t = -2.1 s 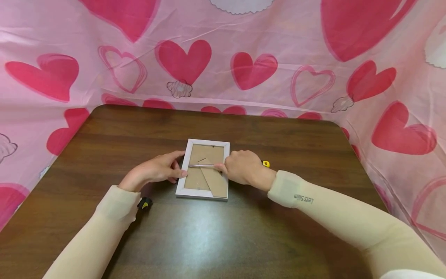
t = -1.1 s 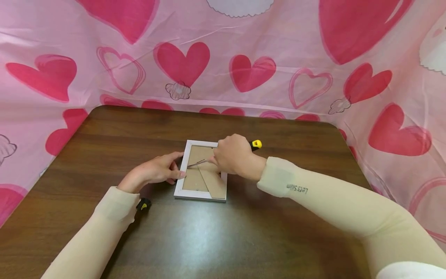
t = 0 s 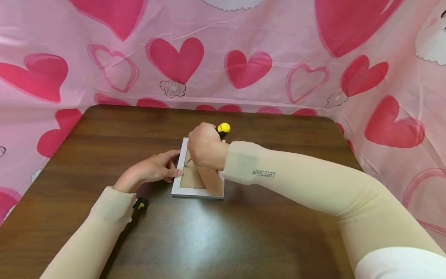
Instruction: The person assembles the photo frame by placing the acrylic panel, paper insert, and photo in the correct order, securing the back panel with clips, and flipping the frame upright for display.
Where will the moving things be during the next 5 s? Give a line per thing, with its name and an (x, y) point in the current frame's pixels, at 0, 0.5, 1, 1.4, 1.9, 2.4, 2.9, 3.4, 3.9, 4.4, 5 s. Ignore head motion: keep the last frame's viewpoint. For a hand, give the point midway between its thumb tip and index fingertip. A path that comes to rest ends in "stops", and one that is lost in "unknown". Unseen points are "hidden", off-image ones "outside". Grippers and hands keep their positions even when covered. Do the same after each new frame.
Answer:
screwdriver with black and yellow handle: (206, 146) (219, 151) (224, 158) (225, 163) (226, 163) (226, 163) (226, 166) (231, 166) (245, 154) (271, 152) (275, 156)
right hand: (204, 152) (209, 159) (215, 165) (218, 168) (219, 169) (220, 170) (219, 172) (224, 173) (238, 156) (266, 154) (272, 157)

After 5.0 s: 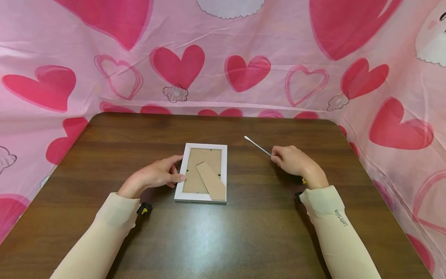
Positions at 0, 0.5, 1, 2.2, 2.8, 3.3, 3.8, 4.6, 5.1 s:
white and grey photo frame: (203, 173) (203, 173) (203, 173) (203, 173) (204, 173) (204, 172) (206, 170) (204, 165) (203, 161)
screwdriver with black and yellow handle: (276, 159) (280, 161) (282, 162) (286, 165) stops
left hand: (183, 169) (183, 169) (183, 168) (182, 174) (183, 178) (184, 176) (185, 171) (184, 164) (185, 156)
right hand: (273, 160) (278, 162) (280, 161) (237, 163) (224, 178) (224, 178) (224, 177) (234, 160) (238, 151)

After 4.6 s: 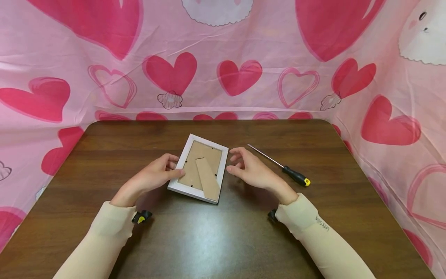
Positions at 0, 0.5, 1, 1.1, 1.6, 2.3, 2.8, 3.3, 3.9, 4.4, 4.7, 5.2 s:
white and grey photo frame: (200, 168) (199, 165) (197, 162) (197, 162) (199, 160) (207, 157) (215, 156) (222, 157) (224, 161) (221, 166) (219, 167) (218, 168)
left hand: (180, 168) (180, 160) (178, 153) (179, 152) (185, 149) (201, 152) (214, 157) (225, 163) (233, 168) (233, 167) (217, 155) (198, 159)
right hand: (229, 162) (232, 153) (233, 152) (233, 152) (232, 146) (232, 141) (233, 136) (235, 135) (237, 141) (237, 143) stops

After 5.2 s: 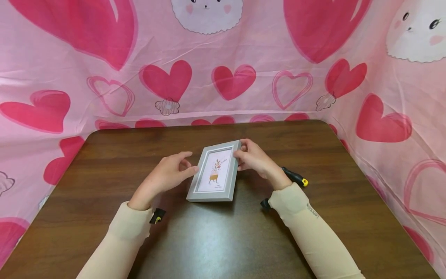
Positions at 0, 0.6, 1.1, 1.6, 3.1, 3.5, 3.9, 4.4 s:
left hand: (195, 162) (197, 191) (198, 192) (199, 193) (203, 189) (204, 185) stops

